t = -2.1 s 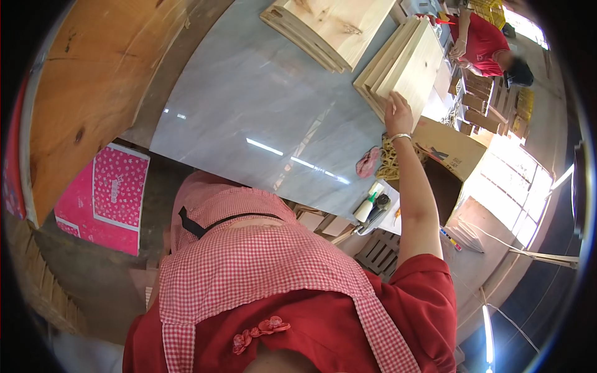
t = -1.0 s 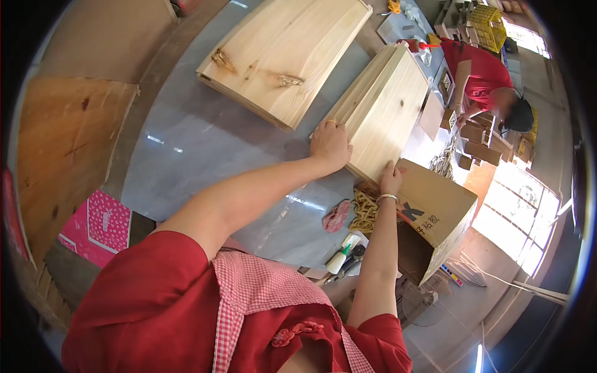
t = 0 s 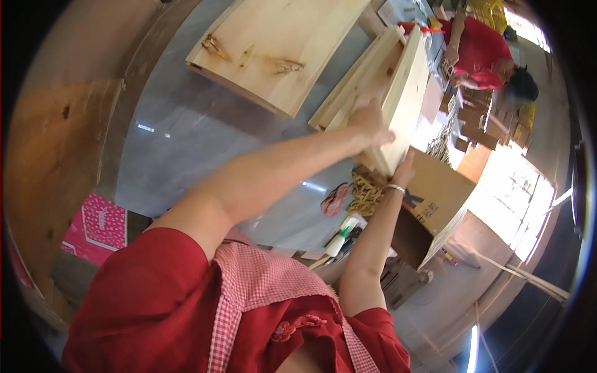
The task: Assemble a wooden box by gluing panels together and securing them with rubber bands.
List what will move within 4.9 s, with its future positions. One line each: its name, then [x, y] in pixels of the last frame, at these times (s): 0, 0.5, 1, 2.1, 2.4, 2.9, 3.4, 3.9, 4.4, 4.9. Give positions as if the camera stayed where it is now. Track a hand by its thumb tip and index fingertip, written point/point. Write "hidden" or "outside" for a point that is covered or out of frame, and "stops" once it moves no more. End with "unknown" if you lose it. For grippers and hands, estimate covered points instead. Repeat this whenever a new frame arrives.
knotty wooden panel: [404, 98] [406, 129] [375, 96] [321, 335] [301, 349] [317, 311] [331, 286] [313, 265] [311, 267] [304, 268]
left hand: [391, 137]/[378, 105] [409, 105]/[399, 79] [349, 102]/[345, 47] [344, 108]/[339, 100] [306, 102]/[303, 80] [261, 198]/[264, 180] [274, 224]/[283, 198] [273, 223]/[282, 198] [273, 223]/[283, 196] [263, 216]/[286, 191]
right hand: [411, 154]/[400, 153] [346, 147]/[356, 139] [417, 155]/[427, 152] [290, 363]/[290, 360] [277, 359]/[276, 357] [304, 312]/[301, 311] [321, 287]/[318, 287] [280, 267]/[286, 268] [271, 267]/[278, 267] [212, 281]/[211, 279]

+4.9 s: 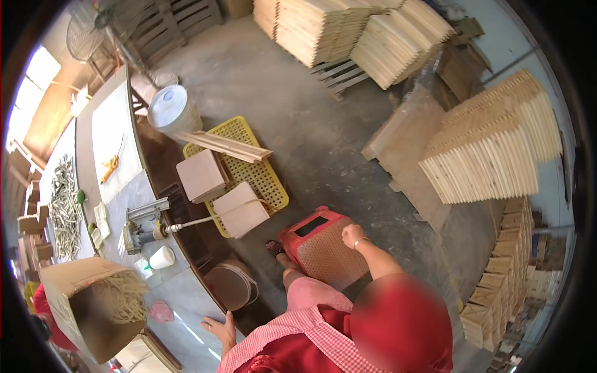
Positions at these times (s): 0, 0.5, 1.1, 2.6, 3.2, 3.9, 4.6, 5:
pair of framed pine panels: hidden hidden [532, 155] [529, 145] [537, 145] [530, 150] [539, 155] [533, 110]
left hand: [229, 314]/[203, 319] [225, 297]/[194, 300] [222, 294]/[210, 289] [514, 115]/[509, 115] [530, 111]/[522, 106] [513, 121]/[507, 117] [535, 149]/[533, 151] [528, 145]/[518, 133]
right hand: [344, 234]/[342, 236] [381, 305]/[379, 305] [406, 304]/[405, 306] [530, 185]/[532, 185] [549, 180]/[549, 179] [529, 183]/[533, 180] [535, 178]/[540, 170] [540, 145]/[545, 138]

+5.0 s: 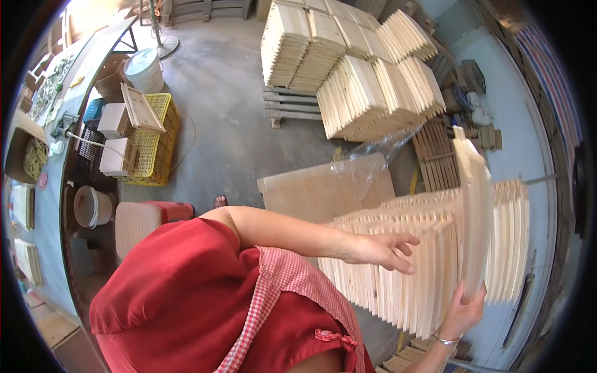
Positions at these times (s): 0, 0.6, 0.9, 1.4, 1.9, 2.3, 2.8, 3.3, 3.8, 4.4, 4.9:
pair of framed pine panels: [474, 214] [233, 86] [198, 81] [177, 130] [175, 121] [178, 99] [186, 95] [195, 85] [180, 95] [168, 217] [223, 332]
pair of cross-braced pine panels: hidden [286, 13] [286, 13] [292, 17] [291, 16] [293, 23] [296, 14] [295, 24] [291, 27] [222, 56] [83, 196]
left hand: [411, 270]/[414, 243] [242, 89]/[248, 101] [197, 102]/[199, 104] [162, 148]/[163, 154] [154, 128]/[158, 137] [160, 110]/[165, 120] [159, 96]/[161, 110] [169, 84]/[171, 98] [180, 112]/[180, 120] [179, 220]/[181, 224] [241, 315]/[248, 321]
right hand: [463, 283]/[480, 275] [253, 104]/[252, 96] [220, 77]/[220, 72] [278, 43]/[283, 51] [277, 42]/[276, 49] [278, 55]/[275, 61] [274, 37]/[272, 44] [275, 55]/[274, 61] [289, 49]/[291, 56] [246, 51]/[248, 38] [108, 152]/[97, 148]

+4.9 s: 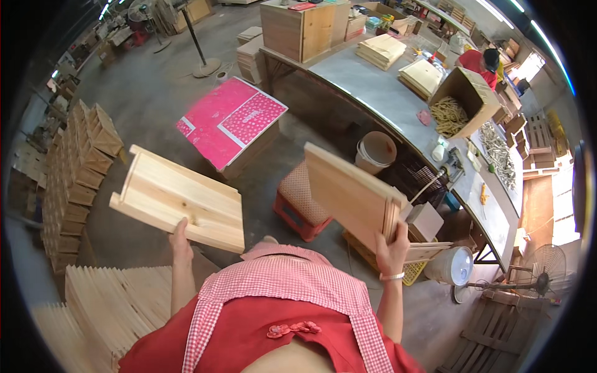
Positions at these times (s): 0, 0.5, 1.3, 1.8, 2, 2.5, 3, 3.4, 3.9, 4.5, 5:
pair of framed pine panels: [182, 200] [154, 173] [227, 69] [298, 36] [314, 34] [339, 63] [341, 64] [343, 67] [338, 64] [335, 62] [335, 69]
pair of cross-braced pine panels: [353, 194] [293, 76] [324, 28] [347, 51] [351, 55] [350, 58] [350, 61] stops
red stool with woven seat: [303, 200] [303, 200] [303, 200] hidden hidden hidden [328, 200] hidden hidden hidden hidden
left hand: [185, 219]/[180, 216] [150, 184]/[147, 186] [209, 82]/[209, 80] [289, 35]/[285, 36] [305, 31]/[300, 33] [336, 52]/[334, 57] [348, 82]/[355, 74] [343, 85]/[350, 79] [348, 86]/[355, 79] [338, 70]/[337, 62] [314, 79]/[309, 79]
right hand: [379, 233]/[392, 224] [339, 114]/[350, 106] [354, 41]/[358, 41] [357, 57]/[359, 60] [360, 62]/[361, 64] [386, 117]/[386, 120] [329, 177]/[332, 179] [316, 185]/[318, 190] [352, 154]/[352, 158] [378, 134]/[378, 140] [368, 62]/[373, 59]

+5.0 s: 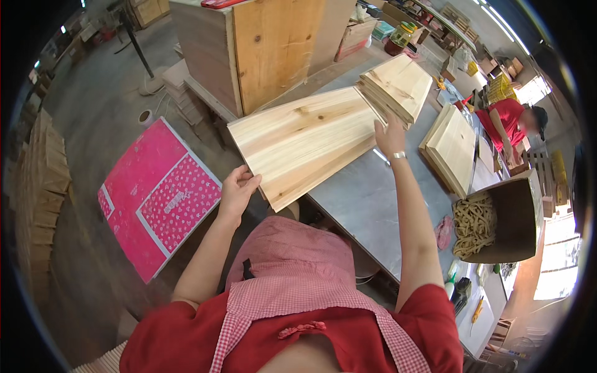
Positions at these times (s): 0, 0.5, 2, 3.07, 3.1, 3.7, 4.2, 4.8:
pair of framed pine panels: [308, 142] [301, 145] [368, 222] [365, 217] [365, 215] [359, 209] [356, 211] [389, 220]
left hand: [259, 177]/[252, 168] [257, 185]/[251, 173] [309, 233]/[333, 229] [315, 225]/[314, 216] [316, 221]/[315, 213] [307, 214]/[300, 207] [309, 217]/[302, 211] [360, 255]/[364, 246]
right hand: [375, 123]/[384, 115] [361, 113]/[370, 114] [457, 258]/[463, 254] [432, 229]/[438, 224] [430, 221]/[437, 216] [410, 191]/[418, 191] [409, 193]/[418, 190] [364, 192]/[377, 179]

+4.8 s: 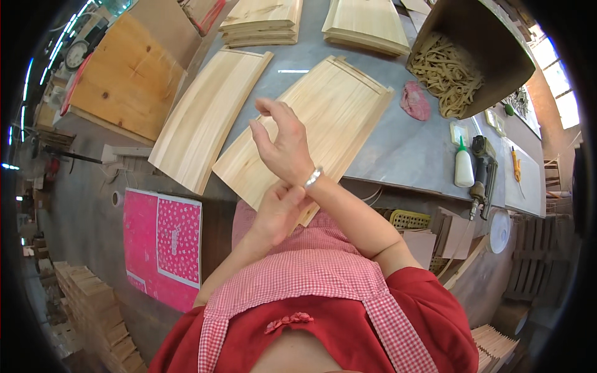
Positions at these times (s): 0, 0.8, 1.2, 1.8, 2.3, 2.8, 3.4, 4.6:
pair of framed pine panels: [312, 131] [301, 141] [298, 142] [302, 151] [303, 152] [320, 151] [326, 172] [326, 172]
pair of cross-braced pine panels: [209, 117] [209, 117] [209, 117] [205, 121] [199, 117] [224, 141] [256, 158] [255, 151]
left hand: [300, 188]/[310, 174] [235, 194]/[230, 190] [249, 197]/[247, 190] [174, 173]/[188, 171] [165, 155]/[170, 152] [175, 197]/[182, 189] [210, 200]/[201, 190] [207, 212]/[208, 197]
right hand: [254, 126]/[258, 104] [343, 84]/[352, 78] [335, 84]/[344, 78] [343, 83]/[352, 72] [342, 83]/[349, 74] [361, 72]/[364, 70] [314, 89]/[322, 80] [366, 92]/[362, 92]

